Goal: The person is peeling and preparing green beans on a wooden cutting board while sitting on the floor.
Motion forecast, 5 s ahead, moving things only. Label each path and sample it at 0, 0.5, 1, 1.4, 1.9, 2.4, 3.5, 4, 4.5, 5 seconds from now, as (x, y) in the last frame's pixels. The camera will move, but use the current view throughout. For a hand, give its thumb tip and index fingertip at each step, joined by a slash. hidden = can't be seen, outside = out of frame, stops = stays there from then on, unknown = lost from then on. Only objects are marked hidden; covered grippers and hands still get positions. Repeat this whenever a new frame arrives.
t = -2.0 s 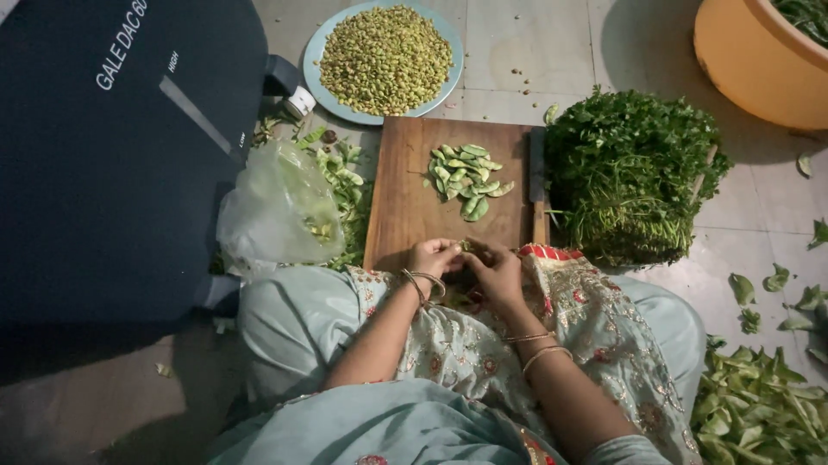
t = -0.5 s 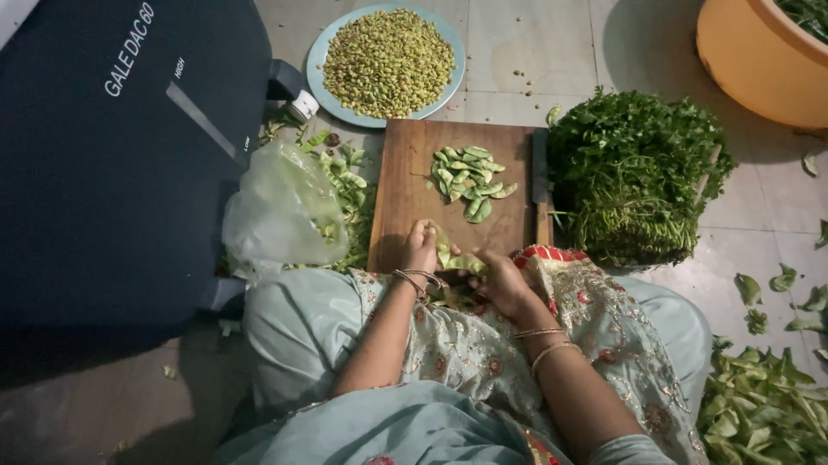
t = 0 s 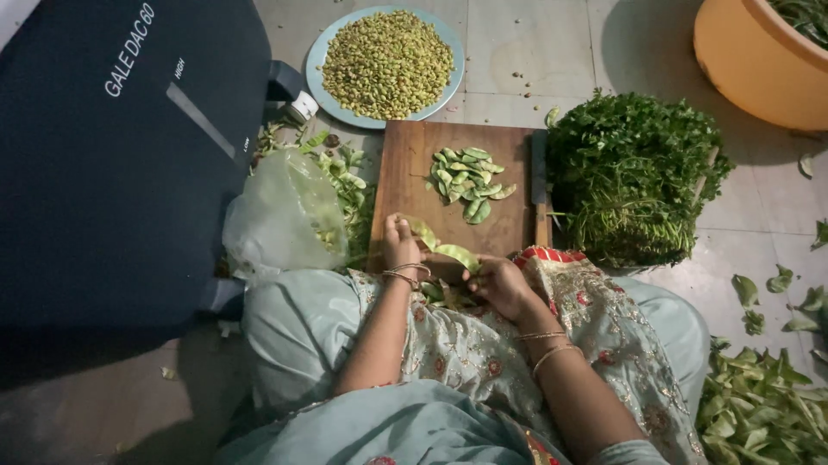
pale green flat bean pod: (442, 247) (453, 254) (417, 215) (325, 153) stops
small green bean pod: hidden hidden hidden hidden (485, 218) (470, 240) (448, 245) (455, 245) (431, 224) (464, 247)
left hand: (405, 219)/(406, 214) (443, 237)/(442, 233) (380, 196)/(380, 197) (373, 213)/(378, 200) (418, 227)/(419, 222) (460, 244)/(460, 234) (464, 247)/(459, 249) (459, 251)/(447, 248) (431, 231)/(429, 233) (456, 259)/(460, 246)
right hand: (482, 264)/(461, 258) (468, 266)/(466, 249) (517, 249)/(507, 250) (520, 175)/(513, 179) (494, 213)/(498, 211) (475, 241)/(488, 223) (470, 252)/(474, 249) (464, 260)/(470, 255) (457, 274)/(455, 267) (473, 255)/(474, 245)

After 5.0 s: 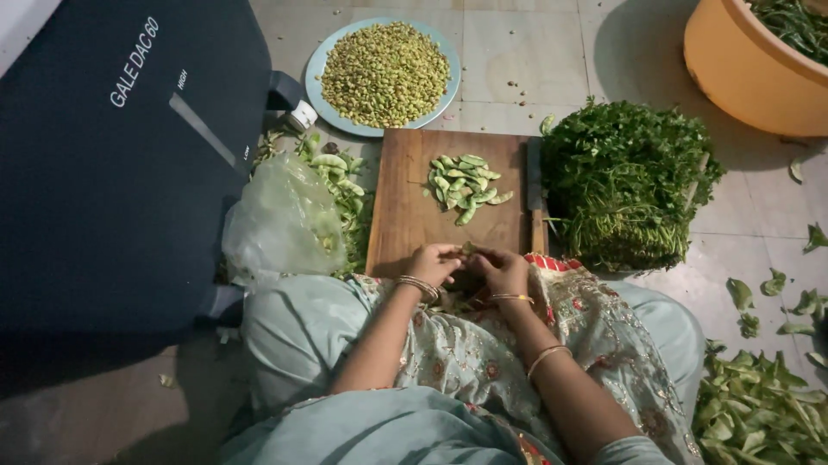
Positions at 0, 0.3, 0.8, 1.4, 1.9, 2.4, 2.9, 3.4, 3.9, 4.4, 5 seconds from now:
small green bean pod: (467, 249) (461, 246) (465, 254) (465, 263) (465, 262) (465, 257) (474, 252) (473, 248) (471, 243) (429, 224) hidden
green flat bean pod: (466, 216) (466, 216) (466, 216) (466, 216) (466, 216) (466, 216) (466, 216) (466, 216) (466, 216) (466, 216) (486, 228)
left hand: (459, 261)/(463, 249) (453, 242)/(453, 239) (465, 257)/(464, 257) (463, 256)/(462, 251) (460, 253)/(463, 247) (459, 257)/(460, 243) (467, 252)/(471, 241) (458, 246)/(463, 243) (454, 244)/(457, 240) (425, 222)/(425, 221) (449, 239)/(443, 226)
right hand: (477, 257)/(477, 247) (468, 256)/(470, 249) (474, 252)/(473, 246) (470, 261)/(466, 257) (470, 260)/(468, 253) (468, 261)/(468, 257) (475, 251)/(474, 255) (486, 248)/(488, 245) (494, 242)/(492, 233) (462, 262)/(458, 234) (468, 257)/(468, 240)

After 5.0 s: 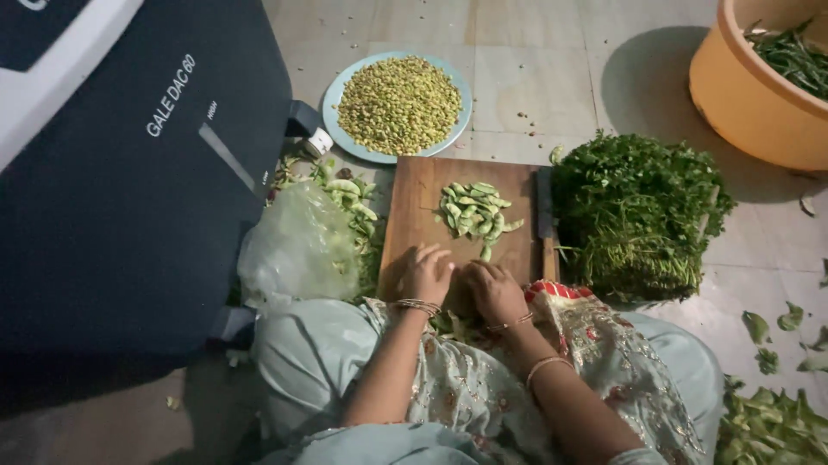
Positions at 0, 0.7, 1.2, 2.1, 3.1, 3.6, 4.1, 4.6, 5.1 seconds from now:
green flat bean pod: (486, 253) (466, 280) (477, 283) (469, 277) (465, 276) (463, 276) (453, 267) (461, 276) (455, 272)
left hand: (449, 263)/(444, 250) (461, 277)/(459, 276) (471, 284)/(469, 289) (465, 273)/(467, 269) (458, 270)/(465, 270) (457, 275)/(455, 264) (439, 265)/(427, 251) (452, 261)/(451, 264) (454, 267)/(454, 264)
right hand: (469, 282)/(468, 264) (473, 285)/(472, 277) (485, 276)/(490, 260) (472, 281)/(472, 274) (471, 282)/(477, 273) (468, 282)/(471, 269) (482, 273)/(480, 266) (477, 275)/(475, 268) (483, 279)/(474, 275)

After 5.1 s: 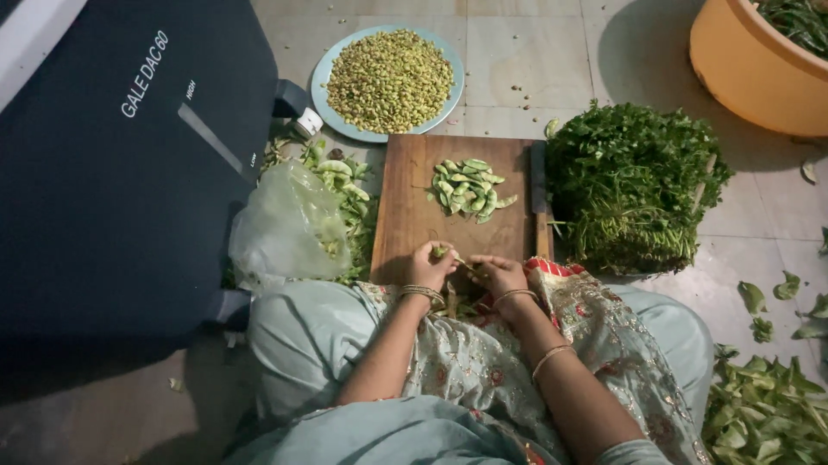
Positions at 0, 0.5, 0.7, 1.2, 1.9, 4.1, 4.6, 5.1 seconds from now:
left hand: (452, 252)/(451, 249) (443, 243)/(439, 239) (458, 257)/(454, 255) (458, 258)/(461, 256) (379, 230)/(381, 229) (447, 215)/(413, 186) (464, 215)/(430, 182) (494, 232)/(482, 196)

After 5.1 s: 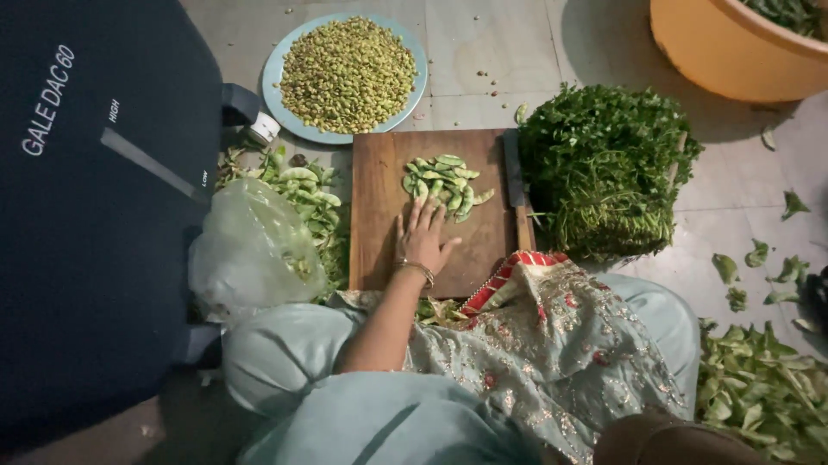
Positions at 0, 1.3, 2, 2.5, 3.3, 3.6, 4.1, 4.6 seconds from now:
slender green bean pod: hidden hidden hidden (419, 260) (464, 278) (458, 280) (474, 286) (454, 284)
left hand: (459, 243)/(443, 206) (432, 281)/(427, 254) (433, 264)/(420, 248) (435, 262)/(420, 248) (446, 269)/(448, 279) (443, 267)/(446, 274) (435, 275)/(437, 280) (444, 284)/(438, 276)

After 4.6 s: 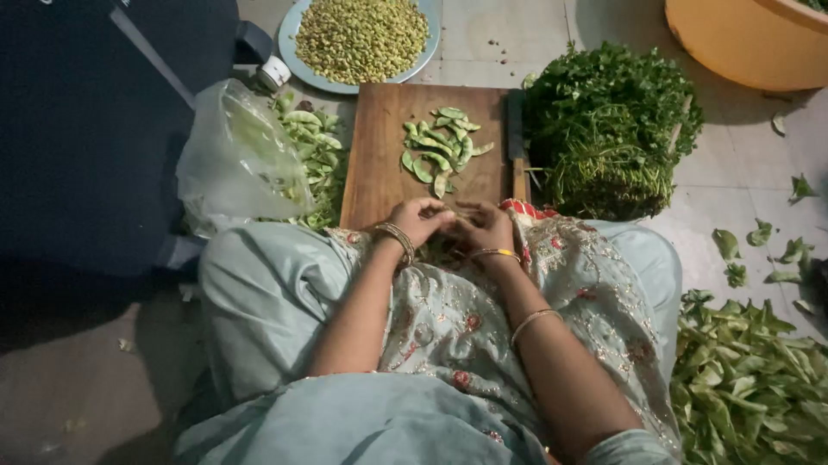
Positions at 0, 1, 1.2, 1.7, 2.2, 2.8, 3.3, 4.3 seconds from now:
slender green bean pod: (457, 214) (453, 210) (452, 210) (456, 207) (400, 186) (455, 210) stops
left hand: (447, 212)/(442, 207) (450, 212)/(446, 208) (447, 210)/(446, 204) (453, 206)/(448, 199) (395, 174)/(398, 176) (449, 207)/(452, 203) (453, 207)/(453, 201) (446, 206)/(449, 204)
right hand: (455, 220)/(458, 199) (460, 215)/(457, 208) (464, 216)/(464, 210) (462, 208)/(460, 208) (444, 241)/(438, 233) (456, 214)/(452, 210) stops

